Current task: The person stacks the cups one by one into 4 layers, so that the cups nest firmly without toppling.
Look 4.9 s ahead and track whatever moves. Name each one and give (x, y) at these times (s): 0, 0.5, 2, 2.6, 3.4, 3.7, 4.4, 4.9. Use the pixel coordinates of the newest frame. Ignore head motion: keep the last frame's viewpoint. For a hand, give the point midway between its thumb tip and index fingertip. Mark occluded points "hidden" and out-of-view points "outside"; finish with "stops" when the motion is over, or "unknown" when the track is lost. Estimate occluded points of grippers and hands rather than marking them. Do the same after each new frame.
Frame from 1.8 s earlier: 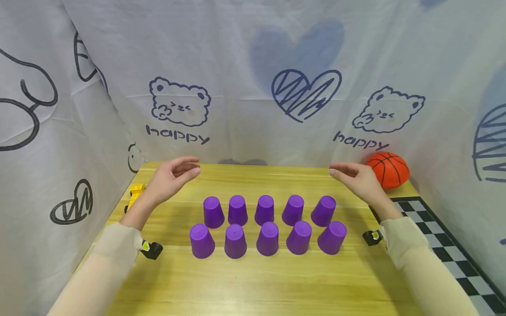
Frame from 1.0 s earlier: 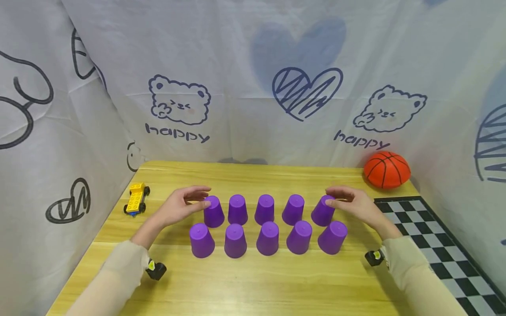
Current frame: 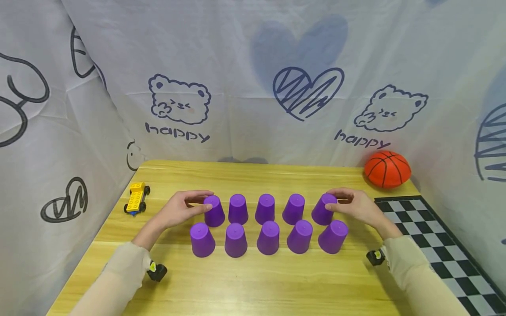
purple plastic cup: (324, 209) (314, 173) (282, 167) stops
purple plastic cup: (214, 211) (214, 211) (214, 211) (214, 211) (214, 211) (210, 203) (232, 167) (245, 160)
left hand: (212, 198) (212, 199) (212, 198) (212, 199) (214, 201) (211, 192) (233, 159) (244, 151)
right hand: (321, 197) (311, 164) (278, 158) (277, 160) (277, 160) (279, 157) (308, 159) (332, 194)

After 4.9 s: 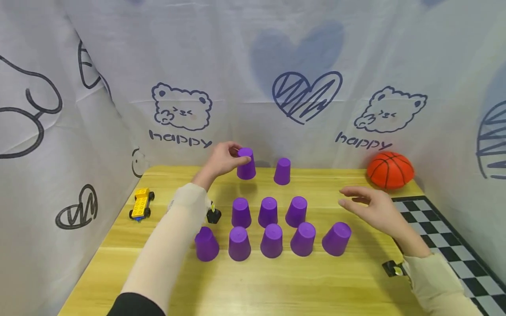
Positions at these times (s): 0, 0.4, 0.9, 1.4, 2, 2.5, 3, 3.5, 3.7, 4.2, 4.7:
purple plastic cup: (246, 164) (254, 163) (261, 168) (262, 170) stops
purple plastic cup: (336, 239) (336, 239) (337, 239) (337, 238) (337, 238) (337, 238) (337, 238) (332, 212) (326, 199) (317, 182) (310, 174)
left hand: (245, 155) (252, 156) (258, 161) (260, 164) (263, 164) (262, 164) (259, 152) (250, 149) (246, 161) (219, 191) (205, 218)
right hand: (333, 195) (344, 217) (338, 225) (337, 226) (336, 226) (335, 227) (334, 226) (331, 202) (325, 189) (315, 172) (307, 165)

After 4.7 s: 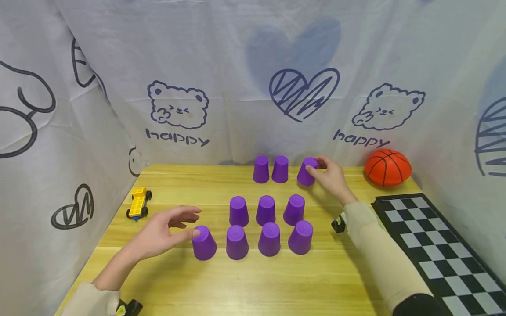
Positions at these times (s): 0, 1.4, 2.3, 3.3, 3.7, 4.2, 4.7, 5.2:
purple plastic cup: (204, 242) (203, 242) (200, 235) (221, 183) (231, 175) (235, 170) stops
left hand: (202, 217) (203, 232) (200, 223) (222, 174) (231, 166) (235, 161) stops
right hand: (305, 163) (297, 163) (300, 160) (307, 186) (306, 209) (299, 222) (297, 225) (297, 227)

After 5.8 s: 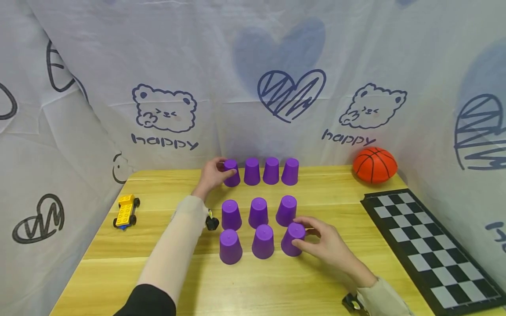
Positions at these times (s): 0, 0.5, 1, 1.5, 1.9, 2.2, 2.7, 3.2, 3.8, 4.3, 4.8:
purple plastic cup: (293, 240) (293, 239) (294, 240) (305, 223) (308, 190) (299, 171) (290, 157) (287, 153) stops
left hand: (231, 165) (232, 166) (225, 160) (222, 165) (225, 183) (227, 198) (229, 204) stops
right hand: (289, 228) (289, 227) (289, 227) (301, 211) (304, 181) (295, 163) (286, 149) (283, 145) stops

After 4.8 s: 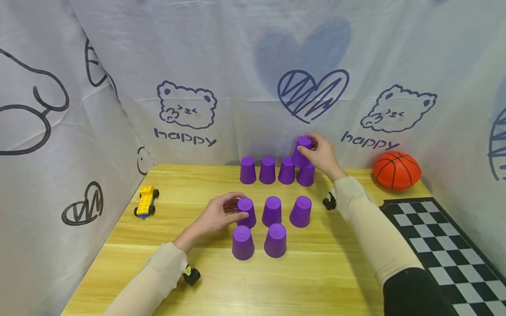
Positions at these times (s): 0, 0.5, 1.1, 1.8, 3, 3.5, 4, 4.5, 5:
purple plastic cup: (246, 212) (247, 213) (247, 198) (250, 162) (259, 152) stops
left hand: (246, 204) (247, 204) (247, 187) (250, 155) (258, 144) (258, 143) (259, 143) (258, 141) (252, 143)
right hand: (298, 143) (304, 142) (309, 162) (302, 195) (299, 200) stops

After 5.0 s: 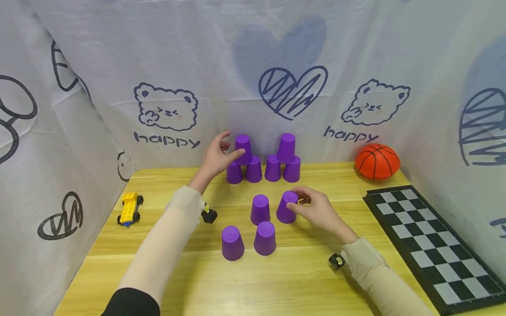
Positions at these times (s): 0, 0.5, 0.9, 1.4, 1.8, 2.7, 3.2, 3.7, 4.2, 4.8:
purple plastic cup: (287, 207) (281, 179) (269, 154) (265, 142) (267, 144) (264, 148) stops
purple plastic cup: (232, 243) (232, 243) (232, 243) (232, 243) (232, 243) (232, 243) (232, 243) (231, 243) (224, 219) (220, 167)
left hand: (236, 142) (225, 163) (224, 188) (224, 211) (222, 218) (229, 230) (231, 234) (230, 233) (224, 208) (220, 160)
right hand: (285, 195) (279, 171) (267, 146) (263, 134) (264, 136) (260, 139) (262, 139) (262, 139) (269, 137) (274, 161)

